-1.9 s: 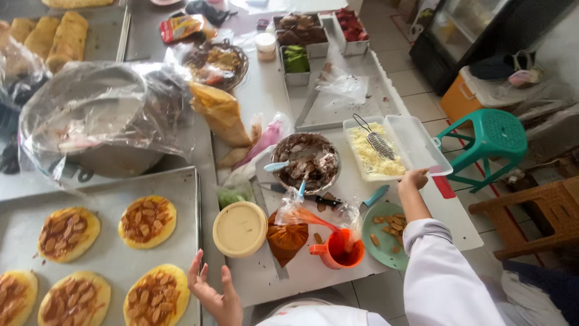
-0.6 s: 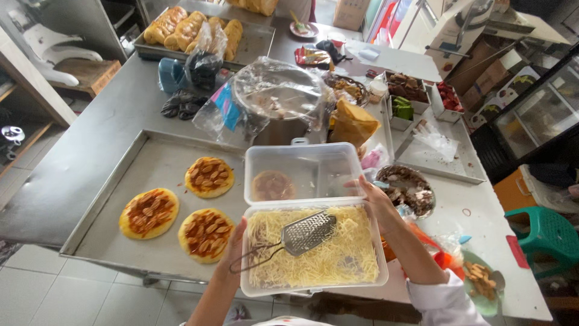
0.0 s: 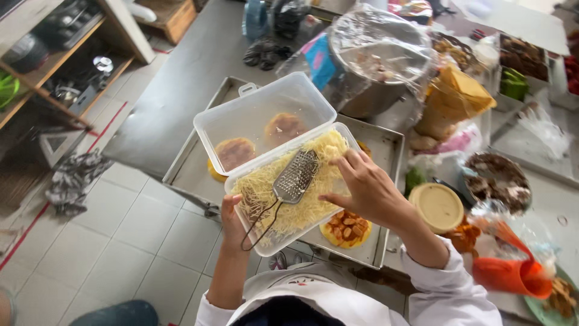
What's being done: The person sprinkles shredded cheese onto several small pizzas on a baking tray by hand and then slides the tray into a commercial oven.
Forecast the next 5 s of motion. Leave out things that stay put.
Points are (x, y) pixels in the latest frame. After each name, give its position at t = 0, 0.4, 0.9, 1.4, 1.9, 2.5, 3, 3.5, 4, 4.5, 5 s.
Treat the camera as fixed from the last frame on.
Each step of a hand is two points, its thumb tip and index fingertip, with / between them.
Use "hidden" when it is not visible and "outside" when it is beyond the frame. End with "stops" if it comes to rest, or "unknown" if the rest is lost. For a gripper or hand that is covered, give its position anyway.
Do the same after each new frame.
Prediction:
clear plastic container of shredded cheese with grater: (282, 177) (256, 173) (214, 151) (212, 144) (228, 148) (195, 136) (187, 136) (178, 137) (126, 140) stops
left hand: (238, 196)/(260, 175) (222, 208)/(237, 181) (173, 173)/(194, 146) (160, 155)/(188, 130) (176, 154)/(208, 145) (153, 162)/(172, 136) (144, 163)/(162, 137) (138, 165)/(155, 140) (88, 179)/(107, 155) (82, 180)/(102, 158) (81, 179)/(101, 156)
right hand: (322, 197)/(334, 168) (295, 153)/(293, 131) (246, 135)/(246, 121) (211, 172)/(218, 146) (214, 161)/(238, 152) (196, 162)/(224, 133) (217, 135)/(216, 117) (205, 115)/(209, 117) (225, 140)/(227, 142) (233, 163)/(231, 158) (236, 157)/(231, 159)

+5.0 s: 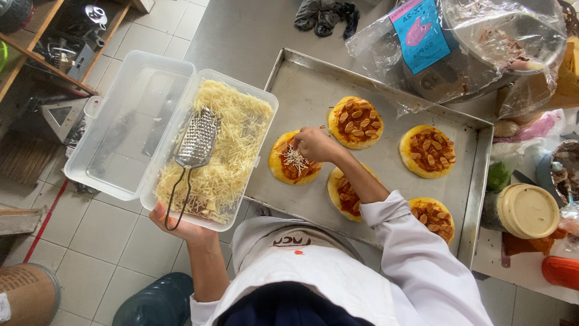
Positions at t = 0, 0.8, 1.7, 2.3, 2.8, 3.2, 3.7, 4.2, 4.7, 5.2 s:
clear plastic container of shredded cheese with grater: (193, 143) (195, 143) (192, 143) (195, 143) (219, 143) (255, 142) (253, 141) (256, 139) (265, 142) (264, 132)
left hand: (158, 204)/(166, 167) (159, 204)/(168, 168) (156, 204)/(167, 168) (158, 206)/(168, 170) (179, 196)/(190, 156) (214, 187)/(221, 145) (216, 183)/(222, 144) (218, 184)/(224, 144) (226, 183)/(233, 144) (231, 173)/(238, 141)
right hand: (302, 147)/(295, 148) (304, 146)/(298, 143) (306, 153)/(303, 149) (303, 141)/(295, 138) (313, 120)/(314, 115) (273, 160)/(285, 92) (294, 145)/(290, 115) (285, 156)/(303, 123) (300, 140)/(304, 120) (320, 98)/(323, 91)

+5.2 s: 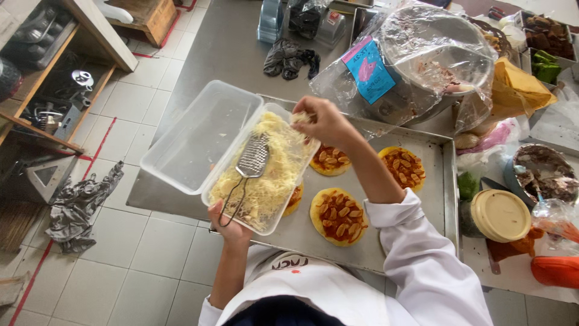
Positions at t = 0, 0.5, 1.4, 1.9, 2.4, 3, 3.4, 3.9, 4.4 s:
clear plastic container of shredded cheese with grater: (246, 161) (215, 168) (208, 170) (208, 170) (210, 169) (213, 169) (219, 171) (241, 174) (245, 174)
left hand: (218, 202)/(223, 172) (190, 216)/(196, 185) (181, 220)/(190, 187) (181, 220)/(188, 188) (182, 218)/(190, 186) (186, 217)/(194, 187) (191, 218)/(198, 186) (215, 216)/(213, 180) (217, 215)/(217, 183)
right hand: (292, 125)/(294, 119) (332, 142)/(329, 135) (326, 142)/(325, 133) (333, 137)/(332, 131) (332, 135)/(330, 130) (340, 141)/(337, 139) (343, 138)/(338, 133) (272, 202)/(297, 165) (264, 213)/(275, 182)

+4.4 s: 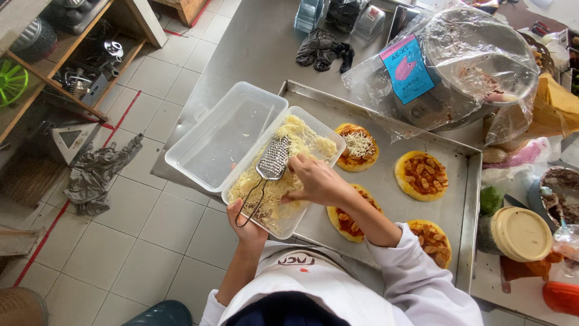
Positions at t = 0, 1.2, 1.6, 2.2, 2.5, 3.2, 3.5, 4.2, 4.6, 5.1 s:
clear plastic container of shredded cheese with grater: (269, 163) (322, 167) (313, 167) (303, 183) (305, 182) (317, 187) (337, 183) (338, 186) (352, 179) (318, 178)
left hand: (238, 200)/(240, 168) (285, 199)/(296, 175) (284, 209)/(292, 179) (282, 233)/(279, 198) (281, 231)/(281, 196) (293, 238)/(294, 202) (307, 225)/(315, 200) (311, 224)/(321, 199) (319, 214)/(328, 189) (291, 223)/(295, 191)
right hand: (283, 204)/(297, 175) (413, 142)/(415, 138) (417, 161)/(416, 152) (418, 160)/(414, 153) (410, 163)/(411, 157) (425, 156)/(423, 153) (438, 140)/(439, 136) (388, 183)/(391, 169) (403, 167)/(402, 161) (409, 159)/(409, 154)

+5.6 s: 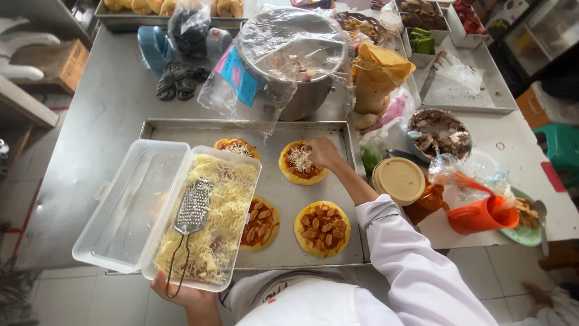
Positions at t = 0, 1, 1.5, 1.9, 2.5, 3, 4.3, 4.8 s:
clear plastic container of shredded cheese with grater: (185, 213) (224, 205) (223, 205) (217, 207) (150, 235) (152, 233) (196, 218) (153, 235)
left hand: (158, 272)/(166, 232) (197, 260)/(202, 229) (197, 258)/(204, 228) (195, 258)/(201, 226) (139, 290)/(133, 254) (138, 293)/(135, 255) (178, 272)/(173, 239) (137, 294)/(141, 255)
right hand: (312, 157)/(307, 153) (256, 215)/(250, 174) (253, 206)/(248, 191) (256, 187)/(257, 179) (247, 200)/(244, 199) (249, 205)/(243, 203) (219, 217)/(224, 199) (238, 198)/(240, 198)

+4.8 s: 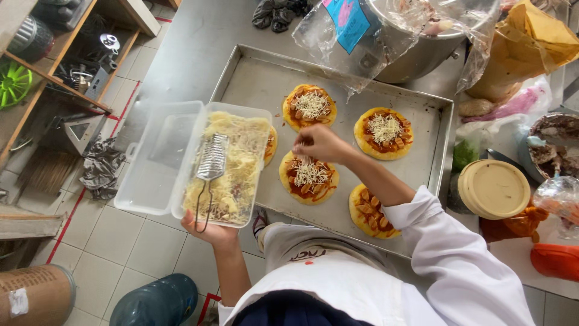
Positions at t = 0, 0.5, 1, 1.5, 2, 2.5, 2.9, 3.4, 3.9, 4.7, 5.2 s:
clear plastic container of shredded cheese with grater: (208, 163) (206, 166) (213, 163) (231, 163) (263, 158) (256, 155) (262, 157) (268, 155) (298, 137) (306, 143) (308, 143)
left hand: (186, 211)/(195, 178) (184, 216)/(192, 184) (190, 213)/(196, 181) (206, 211)/(213, 178) (230, 206)/(239, 173) (239, 207)/(229, 174) (234, 207)/(242, 176) (244, 203)/(247, 172) (257, 176)/(271, 148) (262, 181)/(277, 153) (262, 180)/(278, 155)
right hand: (294, 151)/(296, 151) (302, 161)/(302, 156) (315, 180)/(312, 178) (323, 152)/(316, 150) (286, 169)/(307, 137) (266, 188)/(283, 148) (296, 149)/(300, 136) (304, 146)/(308, 135) (385, 202)/(390, 194) (394, 204)/(392, 195) (393, 201)/(394, 191)

